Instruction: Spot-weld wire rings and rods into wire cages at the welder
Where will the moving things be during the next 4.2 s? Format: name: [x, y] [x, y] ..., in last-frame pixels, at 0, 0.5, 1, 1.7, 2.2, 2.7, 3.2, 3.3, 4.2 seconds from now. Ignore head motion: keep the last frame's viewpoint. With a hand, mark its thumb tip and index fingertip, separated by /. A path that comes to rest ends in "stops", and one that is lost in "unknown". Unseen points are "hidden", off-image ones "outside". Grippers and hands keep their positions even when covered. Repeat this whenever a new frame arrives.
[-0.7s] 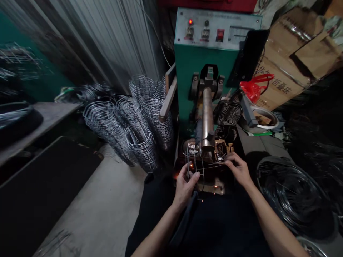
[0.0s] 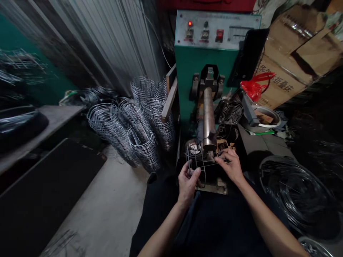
curved wire cage: [202, 160] [203, 155] [209, 171] [212, 236] [207, 227] [210, 226] [213, 218] [213, 217] [213, 214]
left hand: [199, 168]/[192, 160] [200, 163]/[193, 156] [198, 182]/[197, 177] [198, 185]/[200, 181] [196, 183]/[198, 184] [197, 179]/[196, 181] [196, 167]/[194, 169] [195, 166]/[194, 168] [195, 161]/[194, 164]
right hand: [216, 158]/[221, 162] [217, 153]/[221, 158] [242, 169]/[241, 160] [218, 187]/[213, 180] [210, 182]/[206, 178] [213, 178]/[210, 175] [213, 165]/[212, 169] [212, 164]/[211, 168] [212, 159]/[210, 161]

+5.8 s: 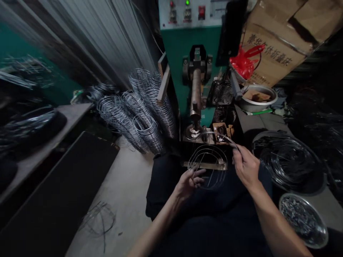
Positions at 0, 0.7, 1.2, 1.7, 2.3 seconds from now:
curved wire cage: [208, 163] [188, 156] [193, 153] [191, 147] [185, 141]
left hand: [192, 173]/[198, 171] [195, 172]/[184, 166] [192, 169]/[182, 163] [192, 164]/[181, 159] [188, 158]/[178, 154]

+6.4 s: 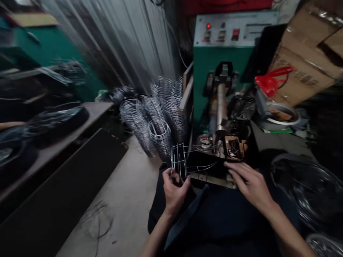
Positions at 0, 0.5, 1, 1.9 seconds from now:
curved wire cage: [190, 161] [206, 163] [208, 159] [203, 150]
left hand: [190, 176]/[177, 170] [206, 186]/[196, 180] [209, 180]/[199, 175] [205, 172]/[195, 166]
right hand: [233, 174]/[226, 167] [228, 162]/[221, 160] [228, 161]/[220, 156] [222, 151]/[215, 148]

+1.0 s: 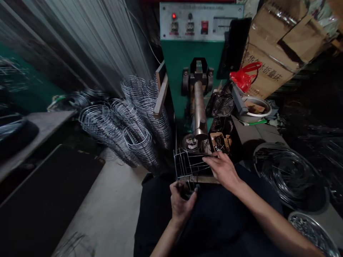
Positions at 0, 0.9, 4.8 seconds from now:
curved wire cage: [191, 166] [185, 156] hidden
left hand: [195, 188]/[183, 186] [190, 180]/[179, 176] [193, 216]/[197, 207]
right hand: [211, 163]/[203, 160] [204, 154]/[196, 153] unknown

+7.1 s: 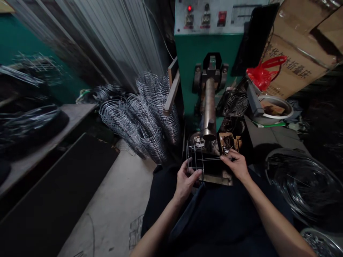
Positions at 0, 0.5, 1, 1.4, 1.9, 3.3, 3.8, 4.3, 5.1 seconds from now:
curved wire cage frame: [196, 159] [197, 151] [199, 150] [201, 151] [200, 151] [195, 150] [190, 162] [191, 162] [195, 159]
thin wire ring: [209, 155] [209, 150] [210, 148] [212, 148] [212, 149] hidden hidden hidden [210, 155]
thin wire ring: hidden hidden hidden hidden hidden hidden hidden [224, 156] [210, 161]
left hand: [200, 170]/[192, 159] [203, 160]/[194, 151] [203, 156]/[196, 148] [204, 156]/[196, 148] [207, 157]/[198, 149] [206, 166]/[197, 155] [197, 182]/[187, 166] [195, 177]/[187, 164] [201, 172]/[192, 162]
right hand: [221, 156]/[231, 164] [222, 148]/[232, 155] [222, 145]/[233, 152] [223, 144]/[231, 151] [288, 175]/[290, 172] unknown

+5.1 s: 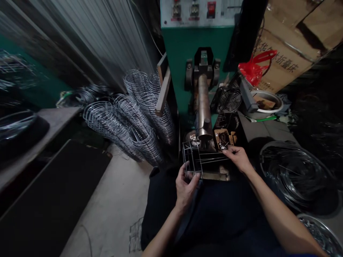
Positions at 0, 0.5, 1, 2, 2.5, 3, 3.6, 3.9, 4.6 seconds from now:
curved wire cage frame: [192, 160] [194, 157] [196, 157] [193, 201] [192, 166] [195, 158] [196, 158] [195, 155] [194, 151]
thin wire ring: [207, 154] [208, 151] [208, 148] [212, 193] [209, 160] [208, 152] [208, 151] [209, 149] [207, 146]
thin wire ring: [208, 160] [209, 156] [209, 153] [213, 200] [210, 167] [209, 158] [209, 155] [209, 155] [207, 152]
left hand: [199, 173]/[189, 162] [200, 168]/[190, 157] [201, 164]/[192, 155] [193, 222]/[187, 197] [194, 179]/[185, 163] [200, 171]/[188, 157] [201, 167]/[189, 154] [200, 166]/[190, 154] [198, 161]/[188, 150]
right hand: [223, 150]/[235, 156] [223, 147]/[235, 153] [224, 143]/[236, 149] [225, 190]/[223, 188] [228, 161]/[235, 162] [220, 146]/[231, 151] [219, 143]/[230, 148] [224, 143]/[231, 146] [217, 147]/[222, 152]

